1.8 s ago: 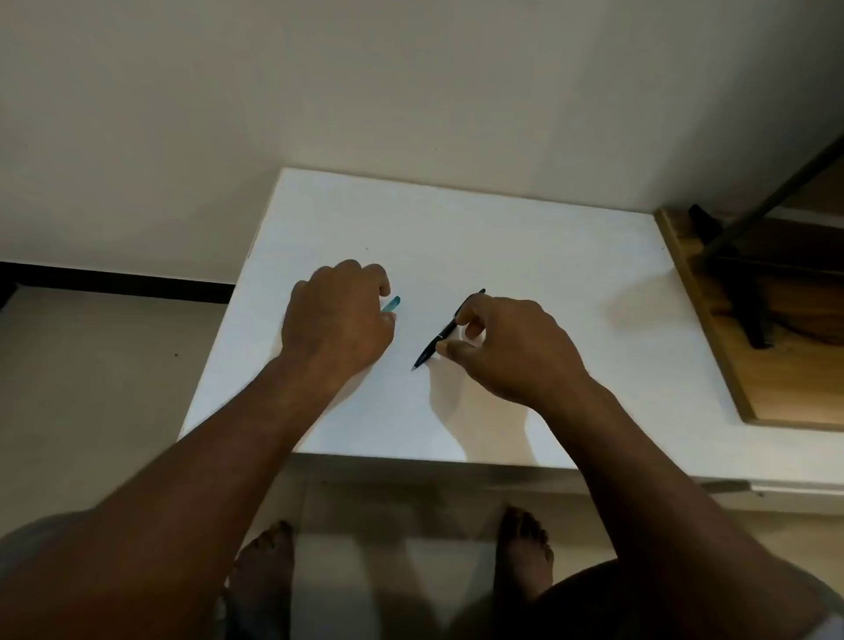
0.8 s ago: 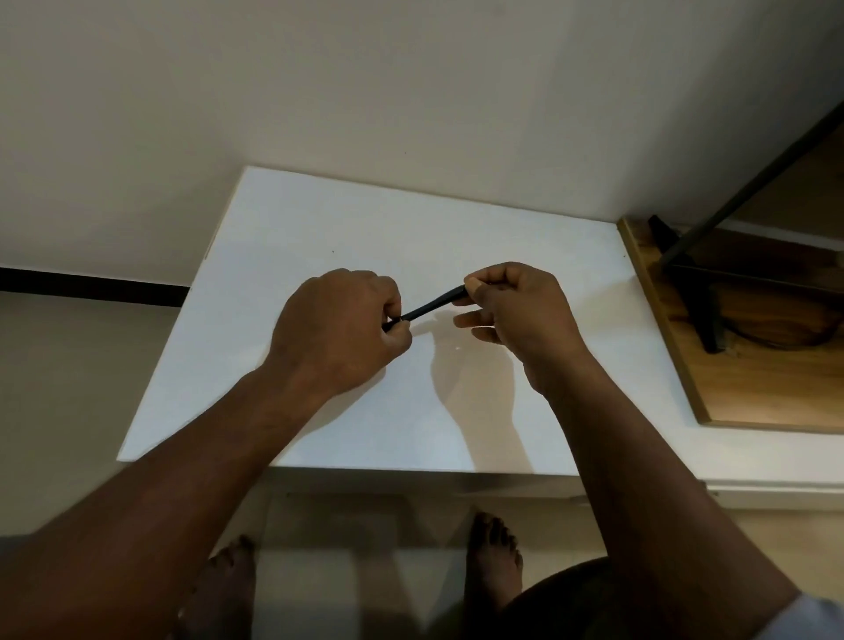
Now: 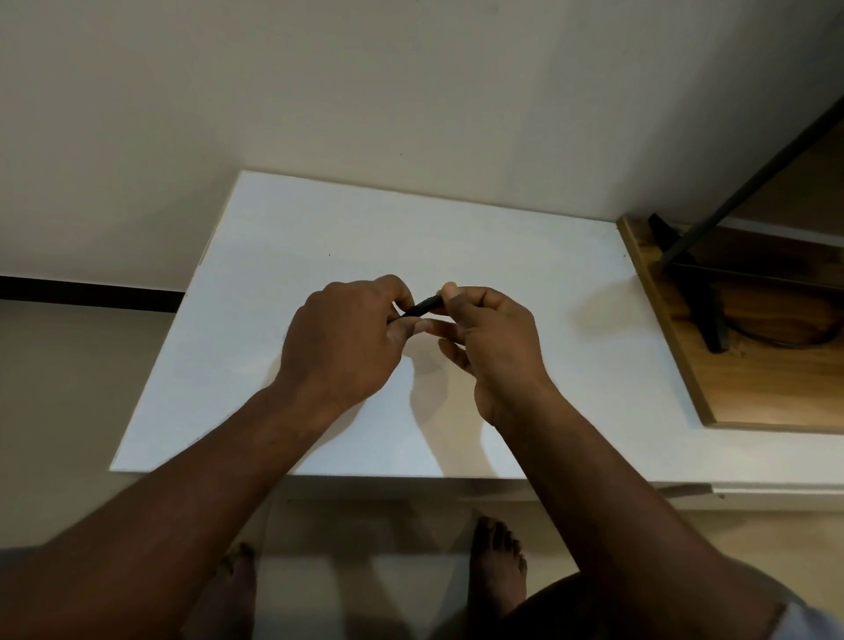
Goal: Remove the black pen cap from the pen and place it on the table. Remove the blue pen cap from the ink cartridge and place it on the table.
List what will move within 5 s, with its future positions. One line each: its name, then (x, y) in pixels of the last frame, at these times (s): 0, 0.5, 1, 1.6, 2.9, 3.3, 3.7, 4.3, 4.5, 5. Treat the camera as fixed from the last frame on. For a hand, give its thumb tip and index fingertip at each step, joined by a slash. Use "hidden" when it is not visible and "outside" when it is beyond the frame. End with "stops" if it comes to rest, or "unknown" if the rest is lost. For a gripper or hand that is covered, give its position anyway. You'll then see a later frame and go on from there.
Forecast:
black mechanical pencil: (401, 315) (409, 322) (403, 311) (405, 313) (423, 342) (430, 342) (427, 336) (413, 345) (416, 362) (434, 342)
tiny pale pencil eraser: hidden hidden (423, 294) (426, 297) (449, 329) hidden hidden hidden hidden hidden
left hand: (426, 312)/(410, 297) (418, 313)/(414, 311) (407, 308)/(395, 320) (408, 309)/(398, 323) (429, 333)/(419, 337) (434, 336)/(427, 330) (426, 332)/(417, 338) (427, 335)/(404, 329) (438, 333)/(410, 320) (460, 330)/(423, 313)
right hand: (450, 287)/(441, 301) (471, 303)/(457, 306) (479, 303)/(492, 323) (483, 310)/(499, 318) (471, 314)/(483, 319) (454, 313)/(461, 336) (494, 284)/(496, 309) (445, 327)/(458, 336) (452, 324)/(466, 330) (470, 334)/(475, 328)

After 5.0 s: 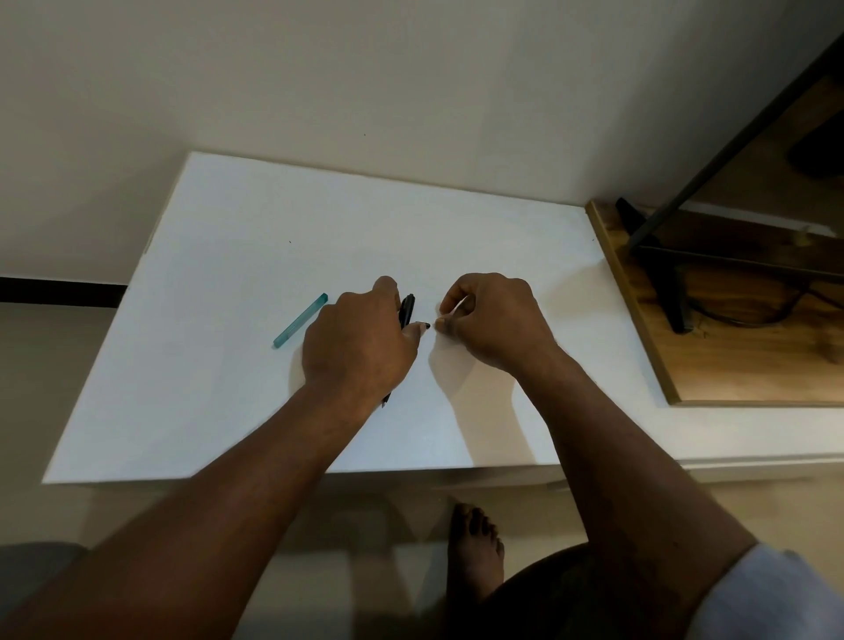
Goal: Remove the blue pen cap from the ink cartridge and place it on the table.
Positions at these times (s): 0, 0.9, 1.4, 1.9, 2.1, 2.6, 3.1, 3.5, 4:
black mechanical pencil: (401, 330) (396, 351) stops
teal pencil lead case: (301, 321) (301, 321) (301, 321) (311, 307) (310, 305) (332, 285) (335, 257) (378, 258) (344, 248)
small teal lead case cap: (322, 300) (322, 300) (322, 300) (325, 301) (329, 302) (350, 262) (326, 256) (338, 244) (354, 227)
left hand: (430, 318)/(391, 301) (371, 284)/(348, 271) (344, 310)/(309, 272) (324, 308)/(299, 311) (327, 308)/(305, 313) (355, 268)/(357, 250) (354, 248)/(340, 254) (382, 273)/(374, 271) (364, 243)/(371, 243)
right hand: (440, 322)/(445, 315) (456, 303)/(468, 290) (442, 303)/(443, 296) (385, 343)/(395, 345) (390, 329)/(405, 332) (438, 266)/(446, 279) (382, 273)/(384, 291) (417, 263)/(412, 260) (389, 292)/(390, 290)

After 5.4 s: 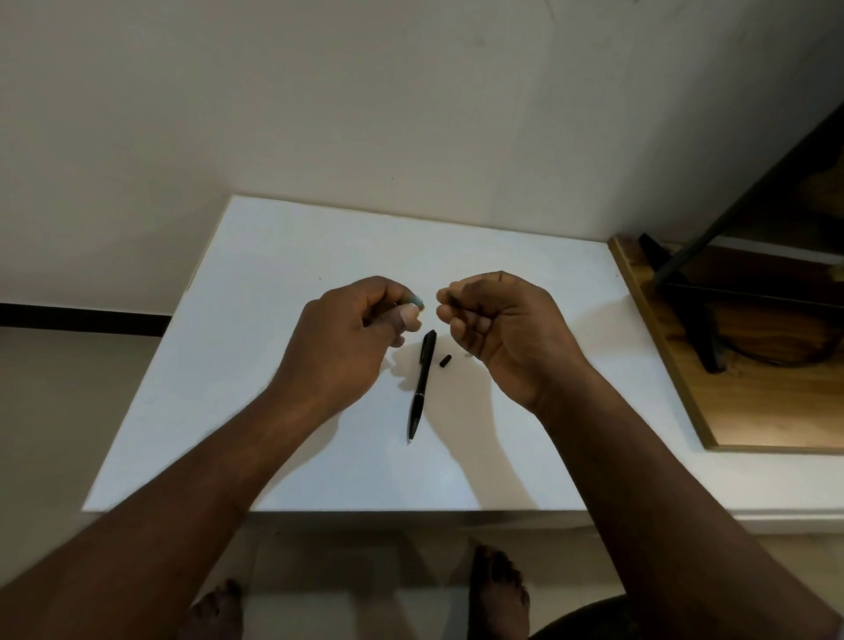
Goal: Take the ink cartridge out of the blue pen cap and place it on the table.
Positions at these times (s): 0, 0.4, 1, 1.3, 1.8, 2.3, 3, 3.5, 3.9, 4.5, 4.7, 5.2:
teal pencil lead case: (411, 301) (396, 316) (405, 327) (403, 318) (395, 311) (398, 308) (407, 311) (408, 311) (403, 310) (407, 305) (422, 319) (408, 312)
small teal lead case cap: hidden (466, 339) (456, 350) (453, 346) (460, 334) (457, 338) (472, 331) (481, 330) hidden hidden hidden (489, 345)
thin pencil lead: hidden hidden hidden hidden hidden hidden (426, 298) (430, 295) (436, 277) (434, 294) (429, 293) (416, 291)
left hand: (406, 304)/(415, 305) (415, 321)/(415, 303) (381, 329)/(409, 315) (384, 319)/(411, 297) (395, 309)/(405, 299) (393, 304)/(403, 294) (402, 318)/(408, 309) (405, 318)/(411, 308) (399, 315)/(407, 307) (407, 309)/(422, 302) (414, 325)/(427, 320) (404, 316)/(415, 312)
right hand: (459, 295)/(457, 292) (442, 315)/(427, 321) (433, 325)/(412, 333) (427, 324)/(413, 326) (445, 302)/(419, 312) (433, 315)/(417, 312) (438, 298)/(437, 302) (443, 294)/(448, 300) (459, 276)/(446, 286) (446, 286)/(445, 302) (435, 299)/(442, 316) (483, 295)/(468, 300)

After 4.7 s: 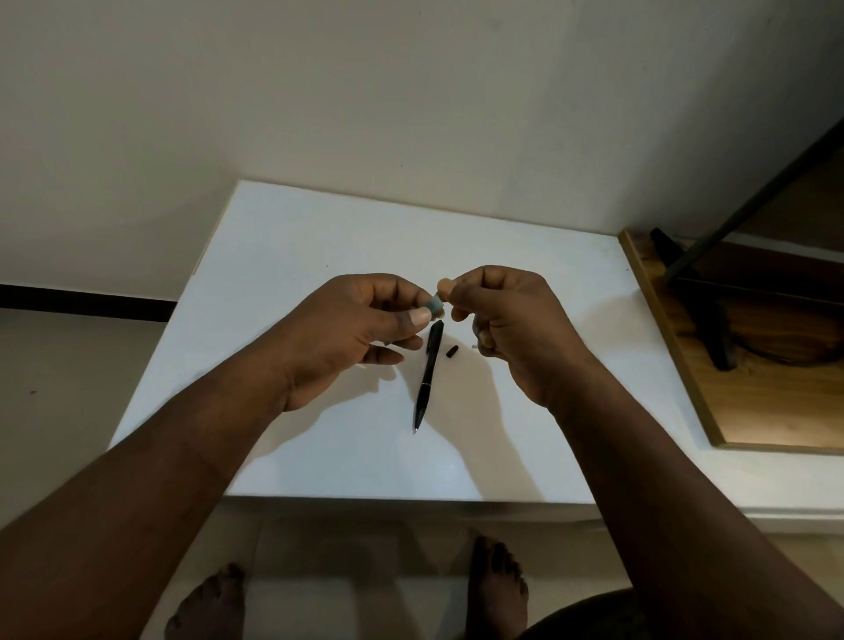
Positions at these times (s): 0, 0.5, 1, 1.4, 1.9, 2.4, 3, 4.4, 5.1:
teal pencil lead case: (430, 307) (417, 301) (411, 298) (411, 296) (417, 299) (421, 303) (420, 307) (415, 301) (421, 305)
small teal lead case cap: hidden (497, 336) (451, 305) (453, 297) hidden hidden (428, 301) stops
thin pencil lead: (438, 282) (425, 280) (414, 276) (412, 270) (417, 274) (422, 277) (420, 280) (408, 276) (421, 273)
left hand: (422, 313)/(436, 309) (412, 304)/(423, 301) (409, 300)/(416, 294) (408, 297)/(415, 292) (415, 302)/(418, 294) (416, 305)/(422, 297) (418, 308)/(421, 303) (411, 301)/(412, 299) (418, 302)/(421, 295)
right hand: (444, 288)/(451, 305) (492, 286)/(476, 291) (456, 310)/(453, 292) (461, 302)/(447, 283) (453, 290)/(448, 272) (438, 291)/(437, 284) (436, 295)/(436, 293) (437, 302)/(427, 290) (456, 272)/(442, 288)

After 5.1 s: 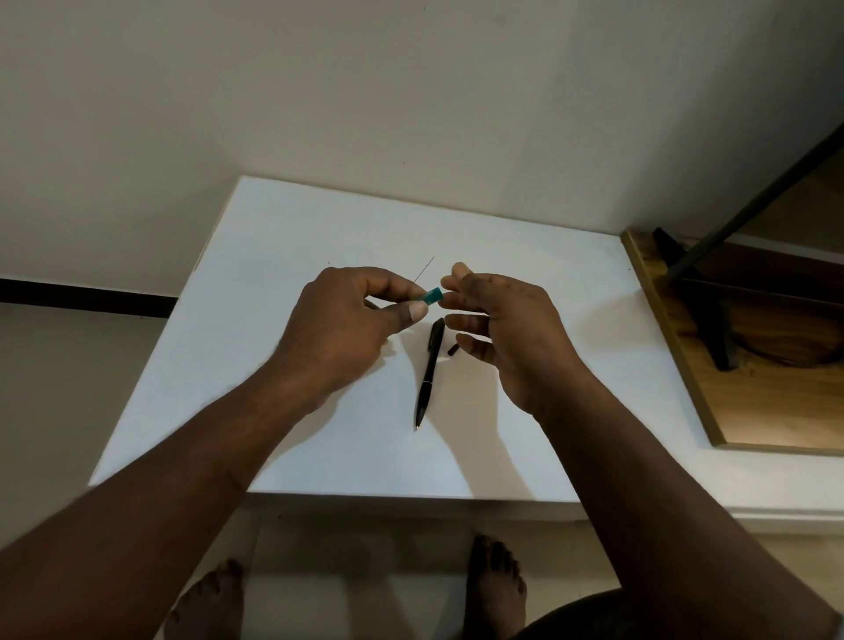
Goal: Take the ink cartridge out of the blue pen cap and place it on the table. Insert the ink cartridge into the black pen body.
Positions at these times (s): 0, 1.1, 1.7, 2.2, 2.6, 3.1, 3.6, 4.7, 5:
black mechanical pencil: (429, 373) (429, 373) (429, 373) (414, 358) (419, 338) (423, 325) (425, 318) (429, 316) (436, 312)
teal pencil lead case: (423, 302) (381, 338) hidden hidden hidden hidden hidden (394, 329) (394, 329)
small teal lead case cap: (433, 296) (392, 331) hidden hidden hidden hidden hidden hidden hidden
thin pencil lead: (423, 271) (476, 281) (475, 280) (475, 278) (480, 274) (504, 257) (501, 259) (491, 260) (488, 255)
left hand: (420, 299)/(424, 292) (391, 338)/(379, 336) (457, 352)/(419, 337) (409, 359)/(388, 368) (418, 346)/(397, 356) (419, 326)/(410, 326) (421, 320)/(411, 318) (426, 318)/(413, 318) (433, 313)/(420, 316)
right hand: (458, 270)/(444, 286) (485, 276)/(480, 277) (483, 269)/(478, 273) (483, 267)/(478, 272) (488, 265)/(481, 270) (512, 252)/(506, 256) (509, 254)/(503, 257) (499, 254)/(493, 256) (493, 251)/(488, 254)

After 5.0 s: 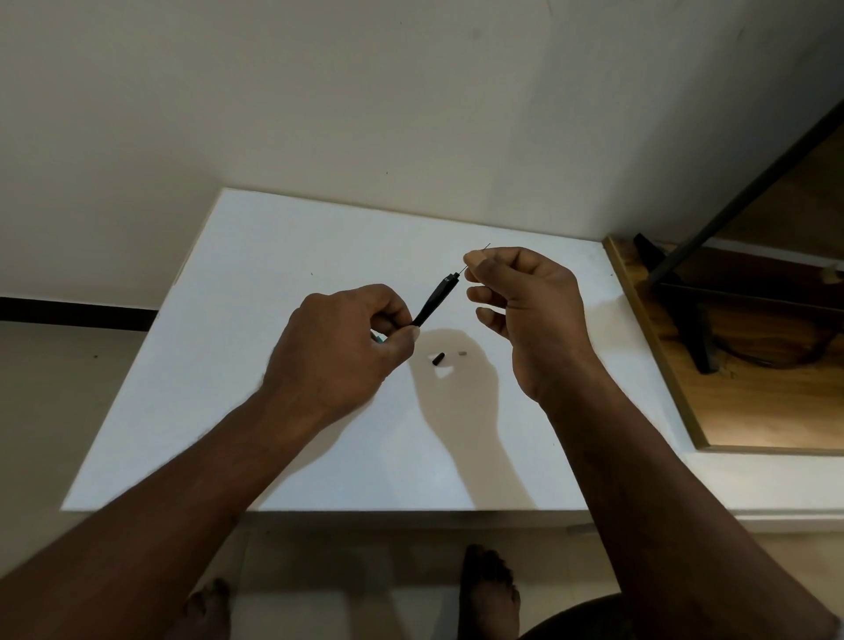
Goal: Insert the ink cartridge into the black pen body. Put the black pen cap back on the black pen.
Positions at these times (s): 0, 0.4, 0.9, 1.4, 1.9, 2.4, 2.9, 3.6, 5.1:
black mechanical pencil: (417, 323) (422, 313) (424, 304) (428, 305) (429, 310) (421, 311) (431, 305) (412, 311) (406, 316)
left hand: (415, 324)/(402, 327) (418, 318)/(410, 326) (419, 311)/(413, 317) (422, 313)/(418, 315) (426, 317)/(422, 308) (430, 320)/(417, 304) (429, 315)/(416, 296) (413, 313)/(412, 305) (415, 325)/(400, 320)
right hand: (473, 262)/(469, 264) (476, 251)/(461, 246) (460, 261)/(450, 262) (443, 272)/(441, 275) (443, 274)/(450, 259) (438, 278)/(445, 257) (440, 279)/(443, 254) (457, 264)/(451, 267) (460, 291)/(452, 279)

